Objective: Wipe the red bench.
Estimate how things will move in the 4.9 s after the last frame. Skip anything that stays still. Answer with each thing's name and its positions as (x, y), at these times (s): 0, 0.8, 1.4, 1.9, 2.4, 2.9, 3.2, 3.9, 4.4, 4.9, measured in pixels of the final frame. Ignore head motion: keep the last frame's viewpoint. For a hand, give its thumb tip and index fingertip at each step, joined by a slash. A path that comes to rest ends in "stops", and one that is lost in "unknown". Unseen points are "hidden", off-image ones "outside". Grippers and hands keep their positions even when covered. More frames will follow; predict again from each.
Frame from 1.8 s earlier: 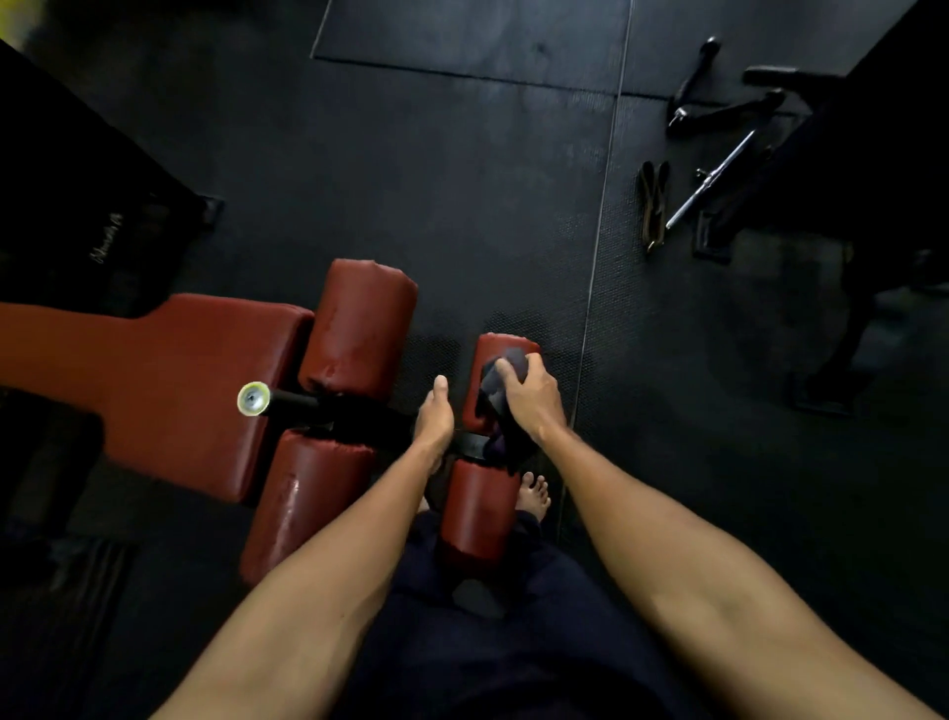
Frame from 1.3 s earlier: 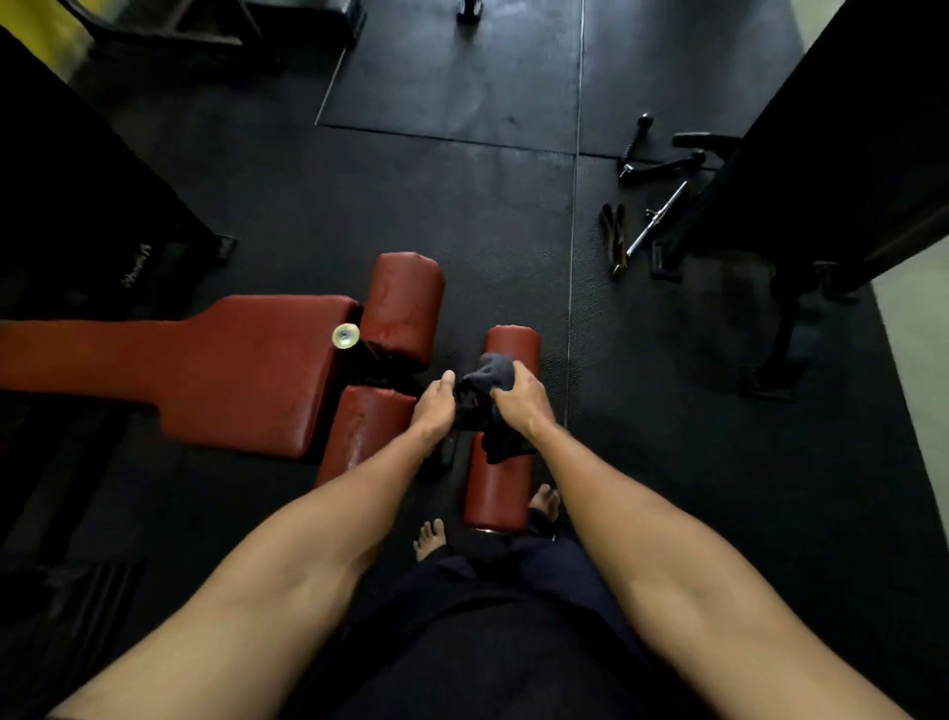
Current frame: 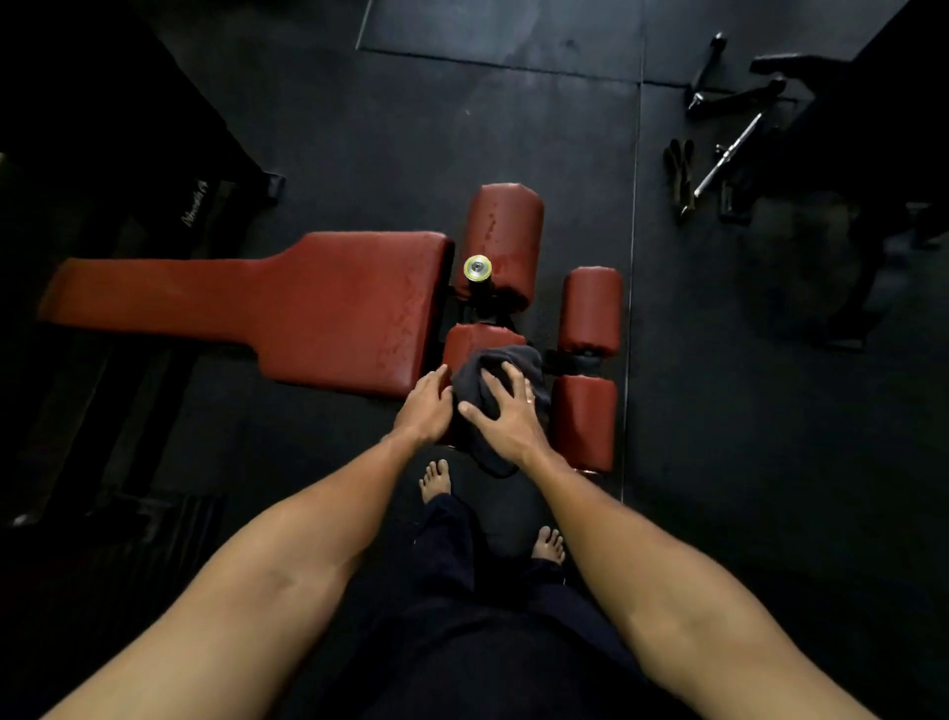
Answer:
dark grey cloth: (498, 386) (490, 391) (517, 383) (495, 346) (490, 380) (486, 386) (486, 401) (528, 339) (505, 247) (502, 234)
left hand: (448, 387)/(442, 367) (440, 367)/(470, 386) (447, 369)/(436, 369) (441, 372)/(437, 369) (434, 390)/(438, 381) (436, 399)/(440, 388) (435, 399)/(439, 388) (447, 336)/(443, 320) (453, 270)/(447, 269) (455, 271)/(461, 276)
right hand: (460, 405)/(483, 374) (461, 430)/(475, 394) (497, 386)/(526, 383) (480, 347)/(503, 328) (451, 405)/(461, 368) (449, 435)/(458, 395) (452, 450)/(456, 411) (513, 351)/(548, 327) (503, 271)/(516, 241) (471, 267)/(475, 250)

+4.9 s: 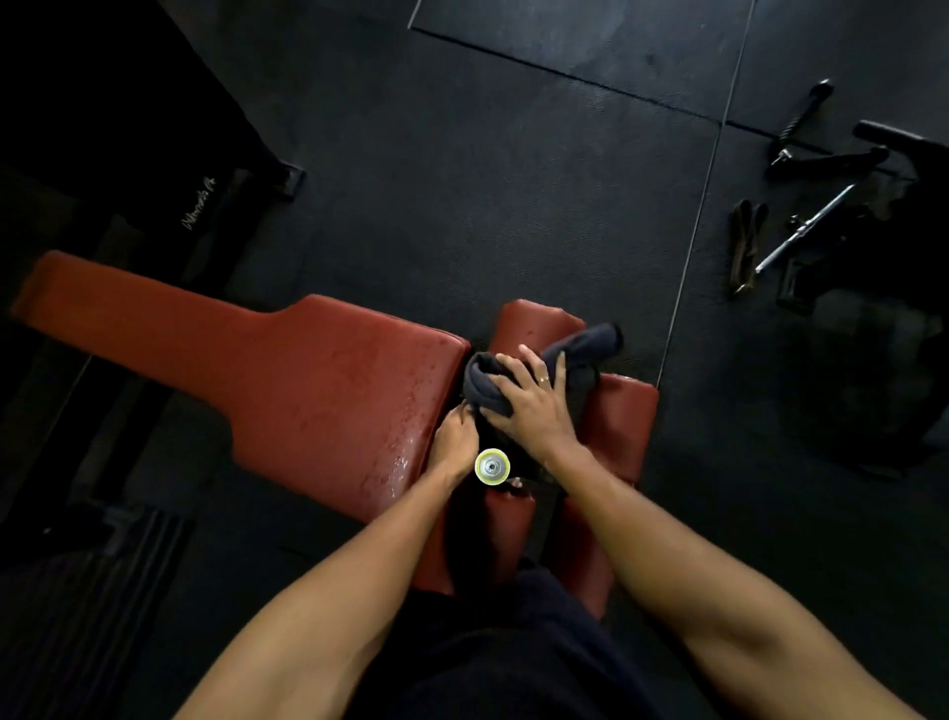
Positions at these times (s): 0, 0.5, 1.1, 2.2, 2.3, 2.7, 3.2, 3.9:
dark grey cloth: (531, 374) (529, 398) (529, 366) (544, 328) (543, 328) (539, 347) (563, 359) (573, 397)
left hand: (468, 406)/(475, 403) (475, 397)/(473, 385) (476, 376)/(478, 370) (477, 370)/(481, 364) (477, 371)/(480, 363) (488, 349)/(486, 353) stops
right hand: (487, 411)/(495, 383) (511, 413)/(521, 385) (505, 398)/(510, 353) (489, 354)/(483, 323) (495, 359)/(489, 324) (521, 362)/(537, 323) (533, 365)/(578, 345) (554, 395)/(580, 393)

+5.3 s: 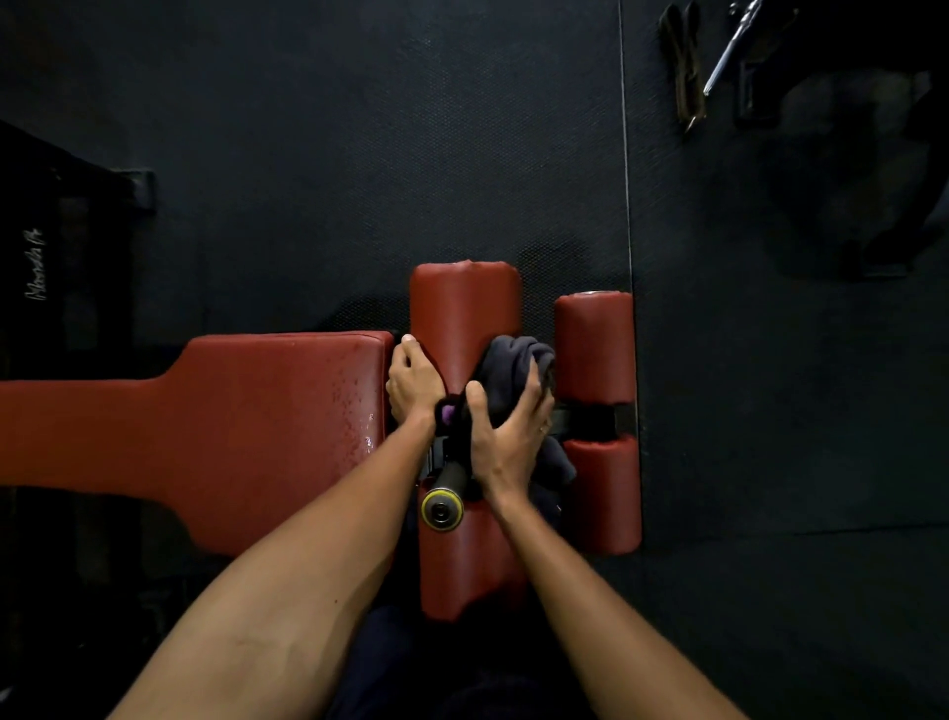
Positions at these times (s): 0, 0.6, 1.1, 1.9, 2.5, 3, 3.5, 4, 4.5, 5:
dark grey cloth: (515, 386) (513, 376) (527, 380) (431, 582) (266, 586) (283, 390) (314, 357) (341, 356) (350, 349) (330, 383)
left hand: (403, 338)/(413, 340) (401, 339)/(410, 338) (411, 380)/(410, 365) (331, 566)/(334, 529) (203, 570)/(215, 537) (244, 396)/(244, 368) (272, 360)/(272, 329) stops
right hand: (478, 385)/(526, 363) (473, 379)/(525, 354) (510, 382)/(541, 371) (405, 601)/(464, 555) (228, 602)/(298, 545) (256, 393)/(307, 360) (272, 358)/(302, 324) (298, 337)/(325, 323) (329, 338)/(354, 321) (314, 408)/(328, 371)

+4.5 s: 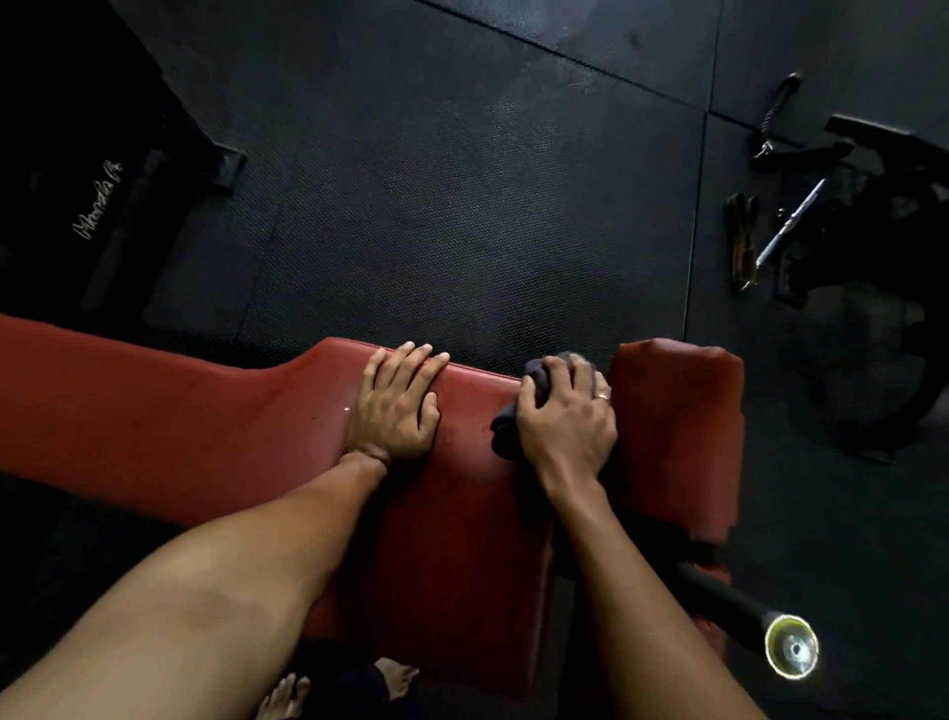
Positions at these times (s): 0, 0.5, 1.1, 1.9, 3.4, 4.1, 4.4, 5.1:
dark grey cloth: (541, 401) (510, 433) (528, 439) (561, 389) (506, 476) (487, 579) (507, 607) (484, 634)
left hand: (430, 395)/(437, 353) (430, 394)/(440, 355) (431, 394)/(440, 356) (436, 438)/(443, 391) (398, 484)/(405, 440) (372, 566)/(377, 515) (374, 576)/(377, 523) (381, 574)/(380, 519)
right hand: (530, 383)/(547, 372) (485, 457)/(505, 419) (510, 462)/(532, 421) (544, 398)/(587, 378) (437, 460)/(475, 437) (415, 599)/(443, 561) (482, 630)/(498, 590) (430, 667)/(443, 616)

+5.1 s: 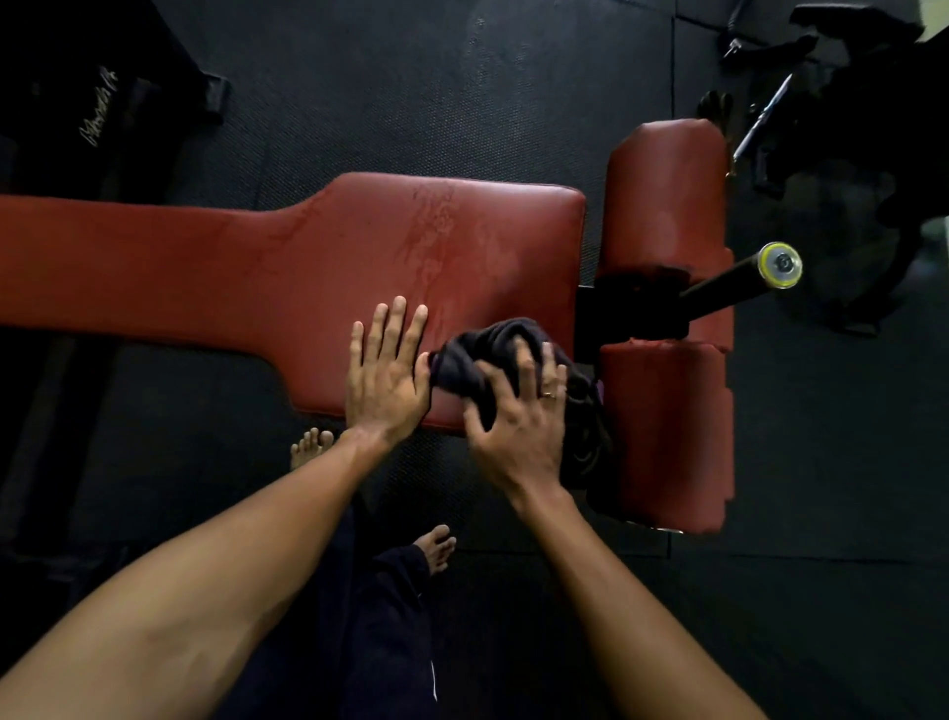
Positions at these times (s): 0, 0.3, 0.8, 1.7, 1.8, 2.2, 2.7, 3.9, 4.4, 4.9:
dark grey cloth: (516, 383) (528, 412) (539, 413) (489, 363) (484, 340) (454, 299) (433, 307) (430, 271) (400, 269) (378, 215)
left hand: (419, 355)/(412, 308) (419, 357)/(412, 309) (419, 359)/(413, 309) (373, 319)/(376, 282) (369, 319)/(373, 280) (366, 318)/(370, 279) (369, 316)/(366, 281) (356, 313)/(331, 281) (340, 305)/(320, 280) (315, 265)/(290, 232)
right hand: (473, 413)/(478, 377) (543, 441)/(520, 427) (536, 445)/(512, 415) (425, 378)/(415, 351) (412, 342)/(401, 313) (424, 341)/(475, 282) (441, 341)/(435, 283) (434, 297)/(411, 267) (398, 301)/(394, 260) (368, 257)/(365, 212)

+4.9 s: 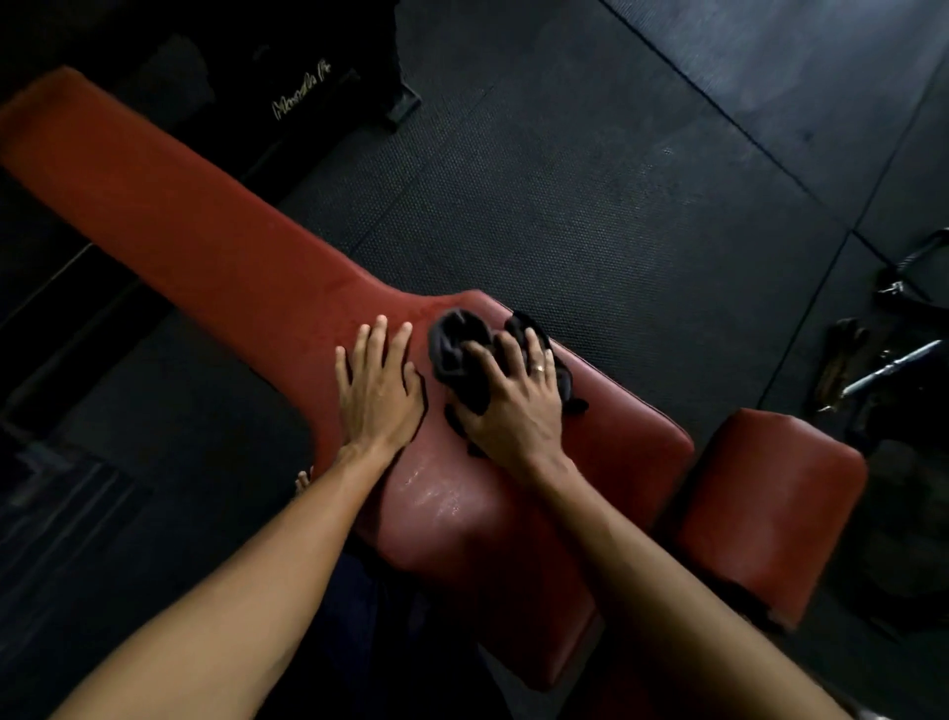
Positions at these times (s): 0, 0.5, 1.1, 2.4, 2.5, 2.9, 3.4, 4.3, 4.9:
dark grey cloth: (486, 361) (488, 328) (497, 318) (480, 356) (477, 341) (441, 404) (397, 411) (391, 418) (310, 384)
left hand: (403, 368)/(398, 325) (385, 333)/(373, 295) (384, 334)/(372, 294) (383, 333)/(372, 299) (378, 333)/(368, 299) (372, 342)/(386, 307) (371, 342)/(387, 305) (338, 345)/(352, 310) (308, 312)/(325, 280)
right hand: (455, 398)/(476, 348) (452, 336)/(480, 296) (476, 335)/(502, 297) (453, 368)/(480, 341) (441, 344)/(472, 321) (419, 417)/(446, 387) (374, 433)/(399, 400) (340, 442)/(380, 402) (290, 409)/(316, 366)

